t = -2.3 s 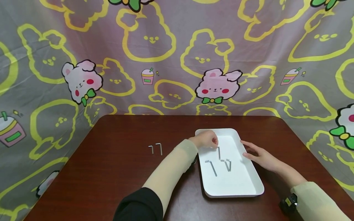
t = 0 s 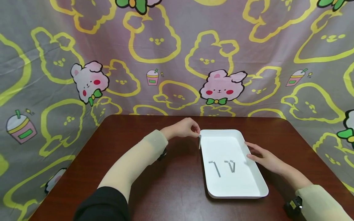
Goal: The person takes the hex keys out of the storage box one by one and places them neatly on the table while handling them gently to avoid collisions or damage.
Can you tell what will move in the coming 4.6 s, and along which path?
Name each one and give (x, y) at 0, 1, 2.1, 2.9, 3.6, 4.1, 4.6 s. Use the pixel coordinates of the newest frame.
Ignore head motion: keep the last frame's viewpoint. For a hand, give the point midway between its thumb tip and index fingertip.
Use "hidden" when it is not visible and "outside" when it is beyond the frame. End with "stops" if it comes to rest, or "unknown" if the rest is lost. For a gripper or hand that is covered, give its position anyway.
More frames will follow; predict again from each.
medium silver hex key: (200, 141) (181, 140) (172, 147) stops
left hand: (199, 136) (179, 136) (169, 144) (169, 144) (173, 135) (191, 135) (205, 139)

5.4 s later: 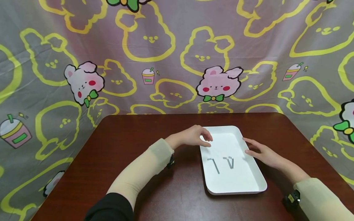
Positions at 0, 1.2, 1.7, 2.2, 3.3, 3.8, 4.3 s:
long silver hex key: (215, 165) (215, 165) (215, 165) (214, 167) (215, 161) (209, 157) (200, 157)
left hand: (211, 145) (212, 158) (211, 160) (211, 160) (213, 154) (206, 151) (198, 151)

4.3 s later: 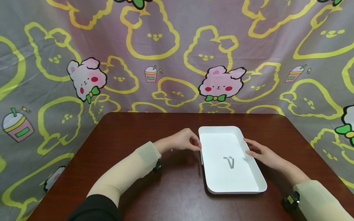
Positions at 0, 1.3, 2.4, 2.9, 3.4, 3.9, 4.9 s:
long silver hex key: (201, 156) (175, 160) (159, 165) (157, 165) (157, 164) stops
left hand: (199, 150) (172, 154) (157, 159) (155, 160) (155, 159) (155, 159) (164, 152)

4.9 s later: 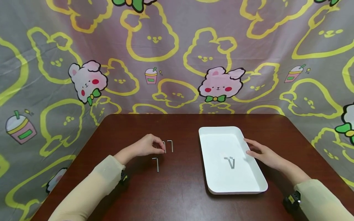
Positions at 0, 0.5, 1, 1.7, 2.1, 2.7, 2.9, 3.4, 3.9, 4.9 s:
left hand: (164, 153) (178, 149) (194, 143) (214, 139) (223, 143) (229, 157) (229, 158) (227, 160) stops

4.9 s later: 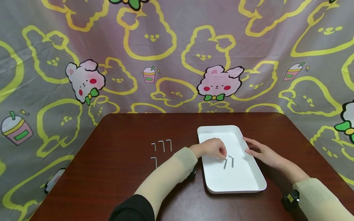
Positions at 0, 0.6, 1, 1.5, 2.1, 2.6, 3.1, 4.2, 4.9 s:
short silver hex key: (226, 163) (226, 161) (222, 158) (211, 153) (196, 147) (182, 149) (168, 157) (165, 162) (166, 162)
left hand: (224, 158) (225, 156) (221, 153) (210, 148) (196, 143) (181, 145) (166, 153) (163, 158) (163, 157)

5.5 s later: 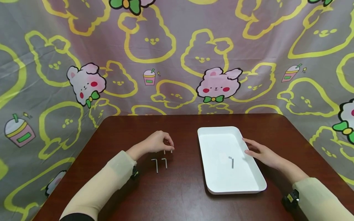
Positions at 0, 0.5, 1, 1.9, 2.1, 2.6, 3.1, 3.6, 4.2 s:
left hand: (173, 149) (189, 145) (200, 141) (223, 142) (225, 142) (228, 147) (232, 156) (231, 158) (229, 160)

